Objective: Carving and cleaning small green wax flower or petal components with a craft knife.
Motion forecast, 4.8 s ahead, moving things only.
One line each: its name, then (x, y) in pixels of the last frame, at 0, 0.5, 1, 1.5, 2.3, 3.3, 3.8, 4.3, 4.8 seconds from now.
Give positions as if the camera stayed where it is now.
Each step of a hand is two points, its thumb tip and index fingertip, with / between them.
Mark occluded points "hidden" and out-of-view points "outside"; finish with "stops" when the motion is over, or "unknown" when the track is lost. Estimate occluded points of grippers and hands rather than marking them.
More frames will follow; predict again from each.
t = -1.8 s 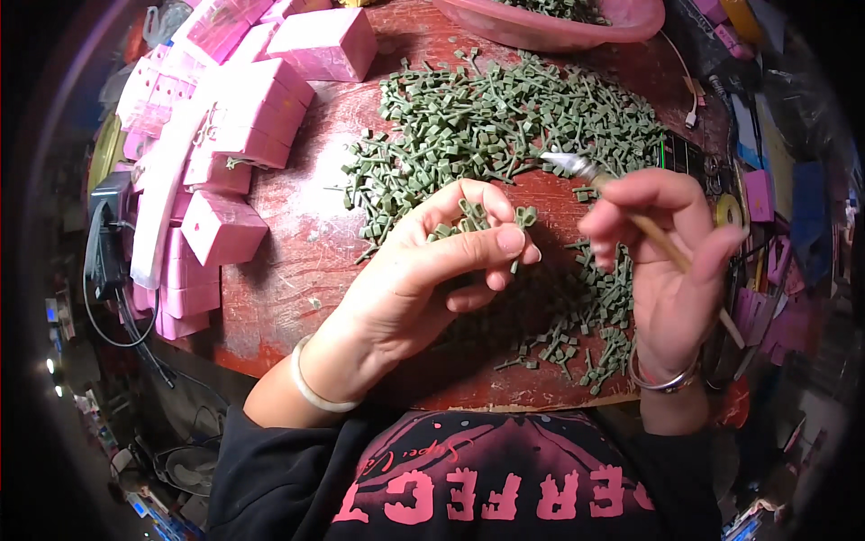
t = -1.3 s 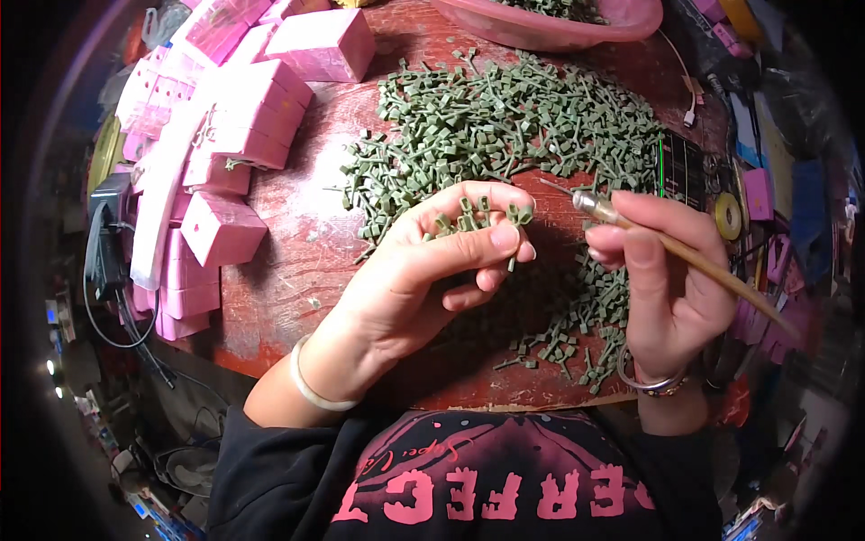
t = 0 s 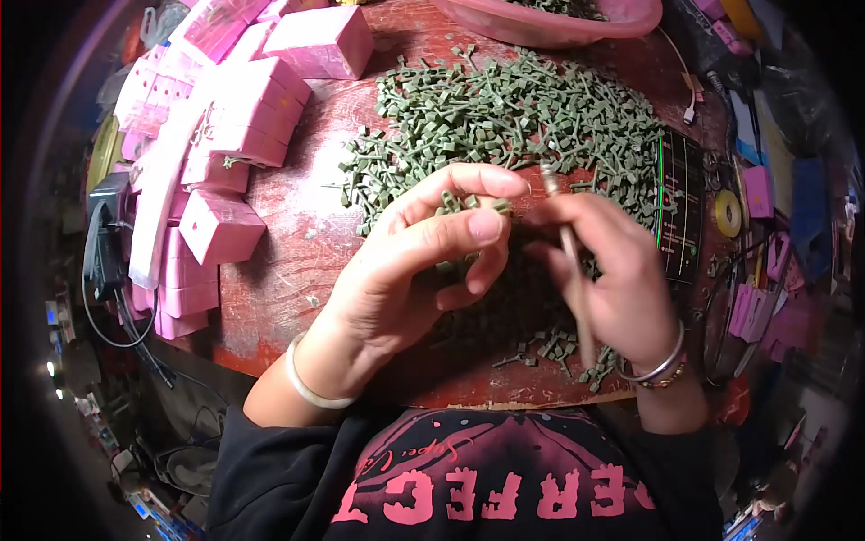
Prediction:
wooden-handled craft knife: (570, 250) (580, 243) (585, 244) (659, 265) (678, 255) (679, 256) (683, 252) (665, 293) (648, 296)
bunch of green wax pieces: (457, 216) (448, 224) (467, 234) (460, 224) (471, 243) (482, 260) (468, 229) (465, 215) (460, 221)
small green wax piece: hidden (543, 219) (540, 232) (525, 219) (546, 242) (548, 258) (532, 228) (513, 223) (519, 228)
left hand: (491, 218)/(508, 193) (483, 197)/(491, 207) (525, 239)/(513, 230) (514, 230)/(518, 195) (536, 259)/(538, 216) (532, 268)/(531, 243) (520, 250)/(515, 222) (495, 220)/(518, 193) (507, 219)/(519, 203)
right hand: (546, 250)/(551, 215) (572, 244)/(572, 217) (561, 262)/(557, 246) (684, 264)/(604, 221) (690, 228)/(637, 233) (668, 233)/(616, 251) (689, 236)/(634, 222) (646, 283)/(606, 246) (586, 270)/(589, 244)

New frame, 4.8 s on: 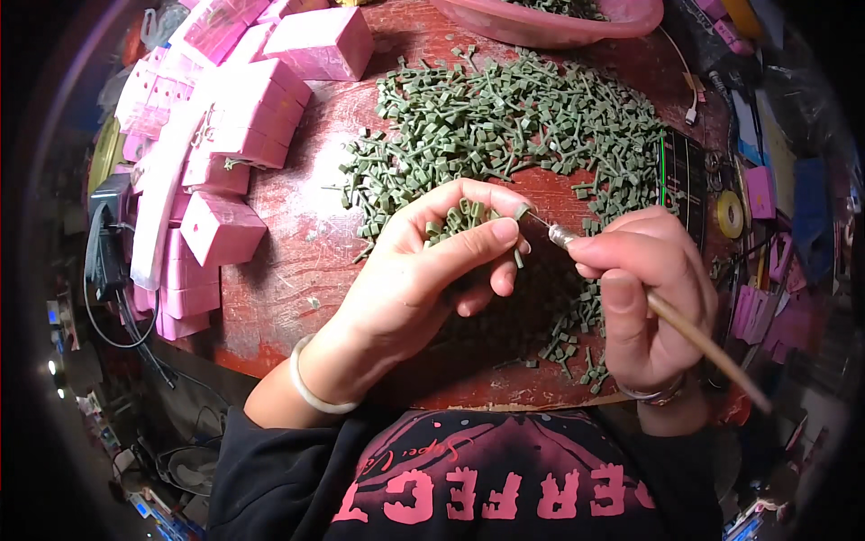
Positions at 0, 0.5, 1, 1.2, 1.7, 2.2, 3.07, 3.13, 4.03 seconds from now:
wooden-handled craft knife: (649, 299) (598, 317) (594, 315) (653, 280) (668, 269) (558, 252) (598, 242) (607, 237) (568, 241)
bunch of green wax pieces: (459, 223) (456, 222) (456, 222) (465, 235) (461, 222) (458, 252) (435, 242) (436, 242) hidden
left hand: (507, 221)/(519, 204) (504, 218)/(514, 205) (502, 217)/(515, 206) (518, 235)/(521, 217) (506, 218)/(522, 214) (482, 196)/(487, 217) (450, 188)/(459, 199) (451, 188)/(460, 199) unknown
right hand: (585, 272)/(589, 246) (557, 280)/(558, 262) (554, 283)/(557, 261) (594, 259)/(592, 240) (648, 260)/(602, 234) (559, 254)/(545, 232) (574, 233)/(582, 219) (575, 228)/(585, 215) (568, 229)/(564, 215)

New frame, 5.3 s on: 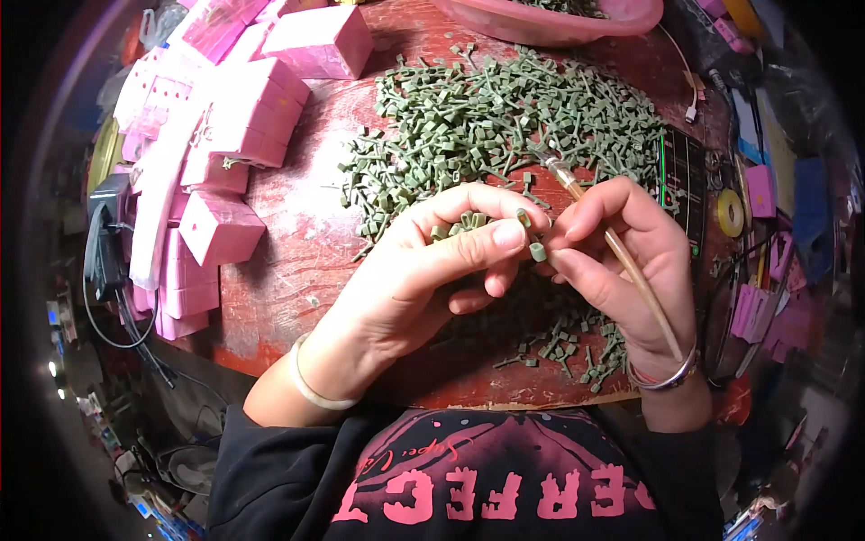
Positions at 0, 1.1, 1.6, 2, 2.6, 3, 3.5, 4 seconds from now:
wooden-handled craft knife: (615, 243) (644, 299) (646, 306) (658, 295) (615, 250) (621, 238) (675, 228) (686, 289)
bunch of green wax pieces: (461, 227) (451, 221) (451, 225) (451, 221) (465, 233) (470, 246) (467, 252) (473, 257)
small green wax piece: (531, 238) (524, 243) (525, 249) (529, 242) (552, 238) (555, 254) (547, 255) (547, 259)
left hand: (512, 227)/(528, 225) (503, 216)/(515, 206) (506, 225)/(514, 223) (502, 214)/(521, 217) (525, 233)/(526, 224) (543, 277)/(532, 243) (541, 286)/(526, 235) (536, 283)/(533, 235)
right hand: (563, 255)/(574, 228) (622, 286)/(594, 243) (625, 304)/(590, 261) (640, 288)/(604, 250) (565, 246)/(575, 214) (573, 248)/(579, 202) (667, 215)/(607, 187) (654, 288)/(618, 262)

